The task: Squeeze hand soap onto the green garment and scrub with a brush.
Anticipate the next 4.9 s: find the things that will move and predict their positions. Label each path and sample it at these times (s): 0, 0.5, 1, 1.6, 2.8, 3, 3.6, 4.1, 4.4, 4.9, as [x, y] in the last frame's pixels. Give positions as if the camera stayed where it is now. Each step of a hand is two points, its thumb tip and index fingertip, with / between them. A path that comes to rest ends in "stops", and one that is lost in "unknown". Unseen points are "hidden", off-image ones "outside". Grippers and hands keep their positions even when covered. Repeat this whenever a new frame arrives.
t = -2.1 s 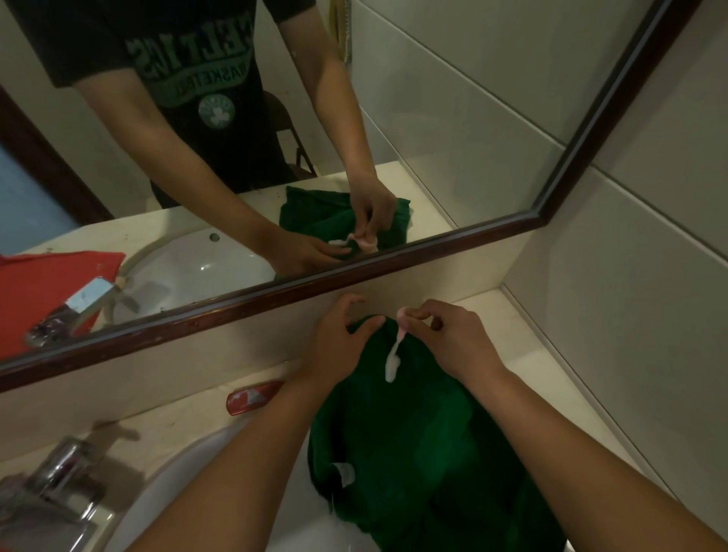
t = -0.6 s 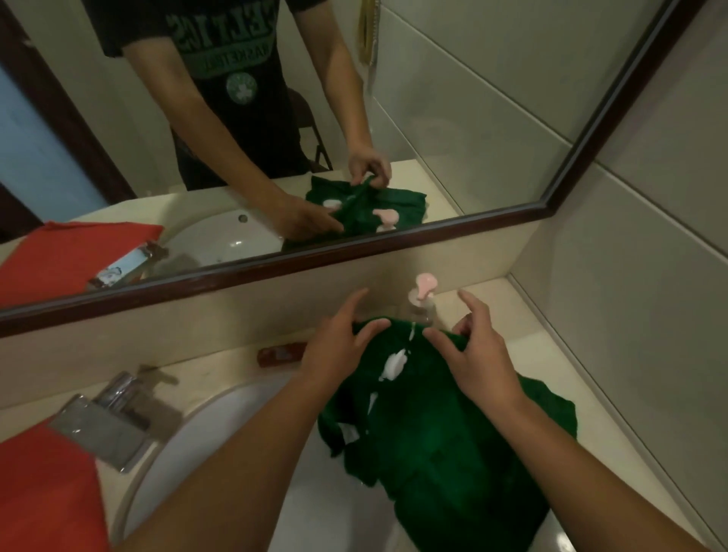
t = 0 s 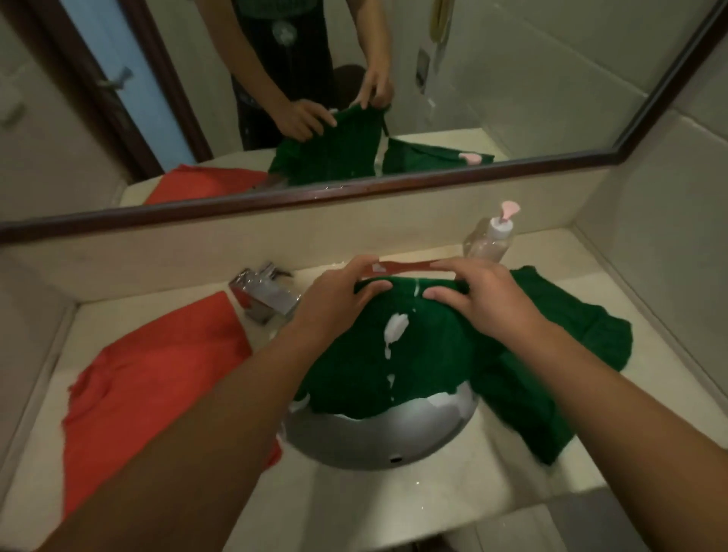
green garment with white label: [387, 353] [387, 370] [390, 363] [371, 381] [364, 383] stops
red scrubbing brush: [407, 266] [407, 266] [405, 265] [381, 334] [373, 332] [405, 330] [361, 343] [394, 337] [375, 339] [401, 339]
left hand: [386, 282]/[376, 258] [367, 314]/[353, 299] [371, 310]/[358, 295] [357, 353]/[351, 340] [334, 367]/[322, 350] [330, 372]/[319, 354] [332, 369]/[321, 348] [334, 368]/[323, 347] [336, 366]/[324, 346] [336, 362]/[326, 342]
right hand: [426, 294]/[431, 267] [397, 308]/[401, 295] [401, 273]/[410, 273] [384, 355]/[382, 339] [371, 357]/[367, 345] [406, 343]/[402, 329] [373, 358]/[368, 339] [400, 351]/[392, 338] [385, 357]/[378, 337] [408, 352]/[408, 340]

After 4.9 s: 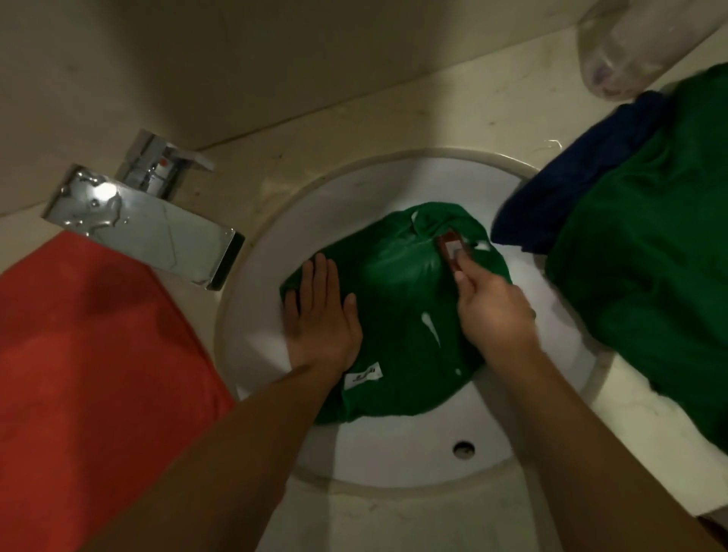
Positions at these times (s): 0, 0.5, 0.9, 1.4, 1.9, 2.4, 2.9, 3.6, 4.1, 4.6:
green garment with white label: [392, 313] [391, 317] [396, 317] [399, 316] [401, 315] [397, 316] [397, 313] [400, 312] [403, 303] [400, 302]
red scrubbing brush: [460, 262] [392, 295] [412, 284] [488, 256] [470, 259] [412, 297] [478, 281] [454, 294] [450, 306] [495, 267]
left hand: [344, 294]/[322, 261] [344, 296]/[323, 266] [345, 296]/[323, 266] [350, 296]/[325, 263] [350, 296]/[325, 263] [350, 297]/[325, 264] [353, 296]/[327, 262] [353, 297]/[327, 263] [377, 307]/[369, 273] [362, 312]/[355, 277]
right hand: [462, 269]/[457, 245] [408, 299]/[395, 269] [432, 289]/[417, 262] [485, 265]/[477, 241] [447, 283]/[439, 250] [424, 311]/[420, 303] [479, 293]/[476, 281] [458, 306]/[452, 285] [470, 316]/[458, 292] [499, 275]/[487, 260]

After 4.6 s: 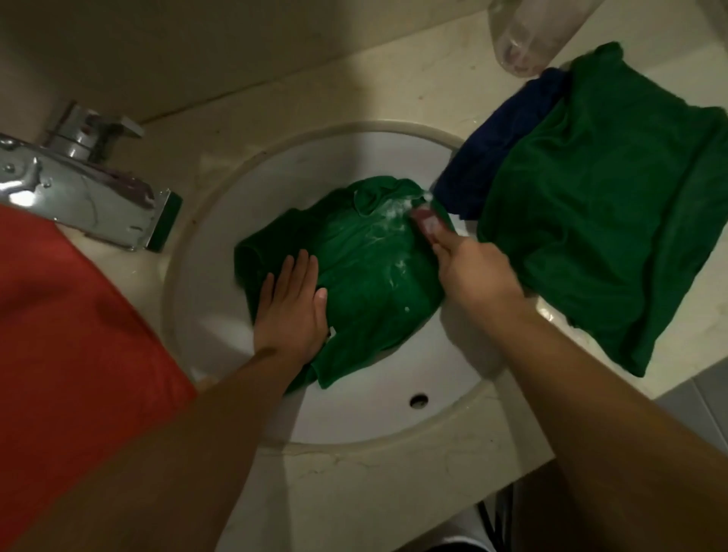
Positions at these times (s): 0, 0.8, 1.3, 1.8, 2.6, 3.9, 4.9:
green garment with white label: [353, 277] [348, 263] [343, 264] [343, 271] [354, 256] [353, 250] [350, 274]
red scrubbing brush: [436, 233] [372, 307] [366, 291] [383, 282] [343, 271] [325, 250] [417, 240]
left hand: [317, 288]/[307, 256] [290, 306]/[275, 284] [305, 285]/[280, 254] [306, 291]/[284, 258] [305, 293]/[283, 263] [307, 293]/[284, 267] [310, 288]/[287, 258]
right hand: [439, 239]/[429, 228] [387, 318]/[370, 287] [374, 310]/[357, 286] [398, 296]/[380, 281] [360, 282]/[351, 265] [354, 254]/[342, 242] [399, 266]/[382, 231]

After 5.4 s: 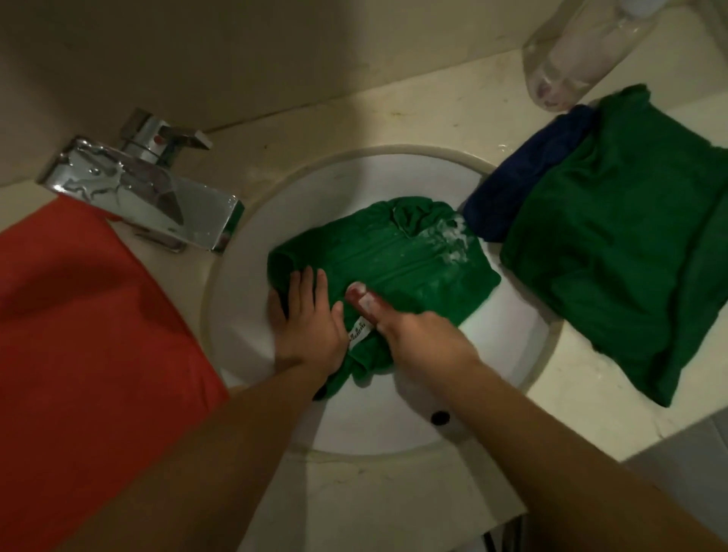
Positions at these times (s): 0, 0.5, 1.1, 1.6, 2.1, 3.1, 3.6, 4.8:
red scrubbing brush: [374, 308] [415, 313] [439, 294] [465, 298] [456, 298] [416, 286] [466, 247] [348, 257]
left hand: [333, 301]/[312, 271] [332, 300]/[313, 270] [332, 302]/[315, 274] [382, 318]/[375, 283] [363, 320]/[352, 286] [366, 320]/[355, 286] [367, 316]/[357, 282] [332, 283]/[309, 251]
right hand: [390, 334]/[362, 285] [451, 336]/[427, 304] [441, 321]/[424, 300] [479, 326]/[456, 292] [459, 331]/[436, 297] [437, 282]/[430, 282] [467, 253]/[461, 244] [358, 271]/[349, 252]

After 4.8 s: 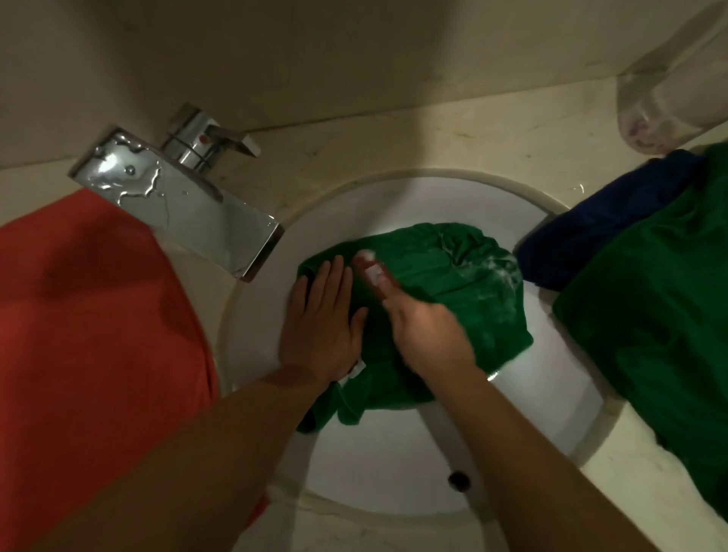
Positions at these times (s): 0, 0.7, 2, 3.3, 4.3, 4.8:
green garment with white label: [407, 302] [406, 319] [409, 321] [411, 318] stops
red scrubbing brush: [382, 281] [471, 267] [409, 299] [477, 292] [474, 342] [507, 327]
right hand: [391, 298]/[383, 275] [463, 284]/[461, 262] [416, 317]/[412, 287] [461, 322]/[456, 288] [491, 358]/[479, 315] [517, 342]/[508, 321]

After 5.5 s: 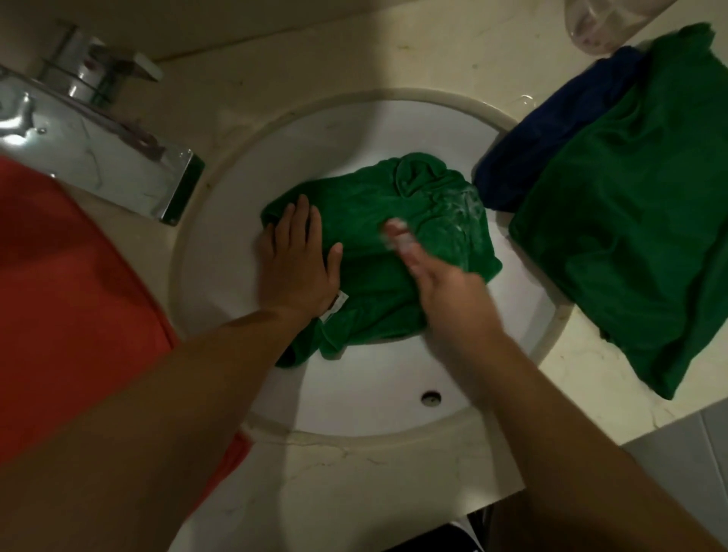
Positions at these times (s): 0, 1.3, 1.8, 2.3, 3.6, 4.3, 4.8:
green garment with white label: [373, 256] [378, 255] [382, 254] [417, 251] [388, 263] [437, 122] [402, 277]
red scrubbing brush: [408, 249] [420, 226] [423, 193] [473, 122] [479, 31] stops
left hand: [332, 242]/[306, 207] [335, 243]/[308, 211] [336, 240]/[311, 211] [389, 221]/[353, 193] [357, 208]/[342, 171] outside [413, 314]/[379, 243]
right hand: [431, 254]/[425, 247] [421, 232]/[416, 206] [437, 210]/[423, 186] [490, 143]/[488, 117] [401, 189]/[416, 170] outside [470, 269]/[461, 260]

